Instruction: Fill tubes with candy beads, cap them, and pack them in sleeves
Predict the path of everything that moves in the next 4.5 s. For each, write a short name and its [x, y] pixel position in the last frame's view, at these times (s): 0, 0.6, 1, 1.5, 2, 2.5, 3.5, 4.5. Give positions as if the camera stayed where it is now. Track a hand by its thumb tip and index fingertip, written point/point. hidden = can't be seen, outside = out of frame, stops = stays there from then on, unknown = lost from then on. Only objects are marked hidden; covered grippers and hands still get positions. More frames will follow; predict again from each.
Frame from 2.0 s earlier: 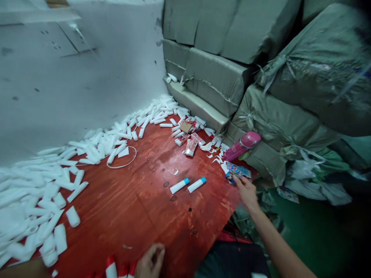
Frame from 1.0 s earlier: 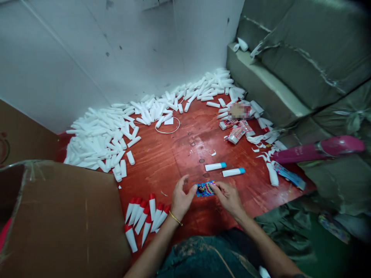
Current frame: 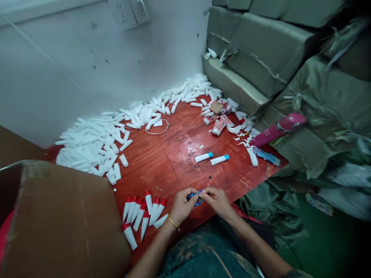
blue cartoon-printed sleeve: [196, 198] [192, 180] [194, 176] [190, 177] [183, 170] [180, 169] [172, 158] [168, 163]
white tube with blue cap: [203, 157] [203, 157] [203, 157] [203, 157] [202, 155] [199, 167] [191, 166] [188, 168]
left hand: [198, 193]/[199, 194] [193, 174]/[195, 177] [194, 173]/[196, 173] [191, 169]/[192, 175] [183, 163]/[183, 169] [181, 162]/[182, 167] [170, 154]/[177, 155] [168, 159]/[170, 157]
right hand: [199, 192]/[199, 197] [198, 176]/[194, 174] [197, 174]/[198, 178] [193, 170]/[196, 175] [202, 149]/[206, 157] [191, 164]/[190, 162] [181, 163]/[183, 163] [186, 167]/[184, 165]

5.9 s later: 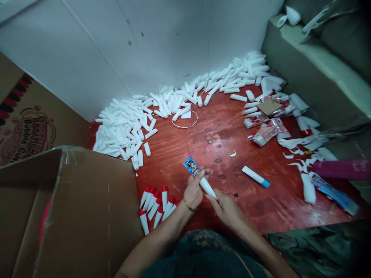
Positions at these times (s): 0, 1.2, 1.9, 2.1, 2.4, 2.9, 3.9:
blue cartoon-printed sleeve: [193, 168] [200, 174] [191, 182] [191, 184] [191, 184] [190, 184] [185, 189]
white tube with blue cap: [206, 186] [199, 172] [191, 182] [192, 184] [191, 183] [191, 184] [185, 189]
blue printed sleeve: hidden hidden hidden hidden [337, 186] [335, 189] [283, 175]
left hand: [204, 171]/[203, 168] [206, 170]/[215, 180] [191, 184]/[189, 181] [196, 186]/[188, 176] [194, 184]/[187, 175] [193, 182]/[187, 175] [215, 181]/[213, 175]
right hand: [210, 194]/[211, 202] [206, 184]/[207, 195] [254, 184]/[255, 180] [249, 183]/[252, 180] [341, 193]/[351, 195] [352, 196]/[349, 196] [300, 180]/[295, 179]

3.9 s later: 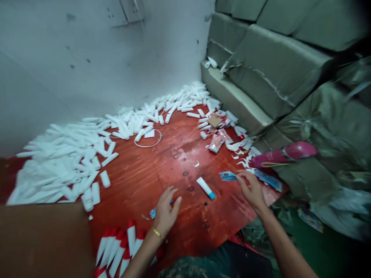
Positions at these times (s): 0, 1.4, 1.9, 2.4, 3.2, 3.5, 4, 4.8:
blue printed sleeve: [229, 176] [157, 199] [151, 206] [144, 213] [144, 205] [147, 203] [152, 205] [151, 203]
right hand: [239, 177]/[237, 177] [153, 200]/[156, 197] unknown

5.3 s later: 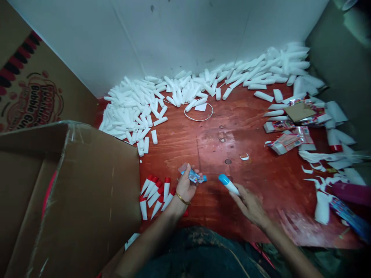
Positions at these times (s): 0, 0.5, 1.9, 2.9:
blue printed sleeve: [193, 175] [195, 176] [191, 173] [188, 163]
white tube with blue cap: [230, 185] [224, 185] [211, 194] [199, 181]
left hand: [189, 165]/[194, 167] [195, 164]/[196, 166] [195, 164]/[196, 168] [200, 166]/[199, 169]
right hand: [232, 192]/[229, 185] [211, 190]/[215, 192] [209, 198]/[210, 197] [207, 192]/[206, 195]

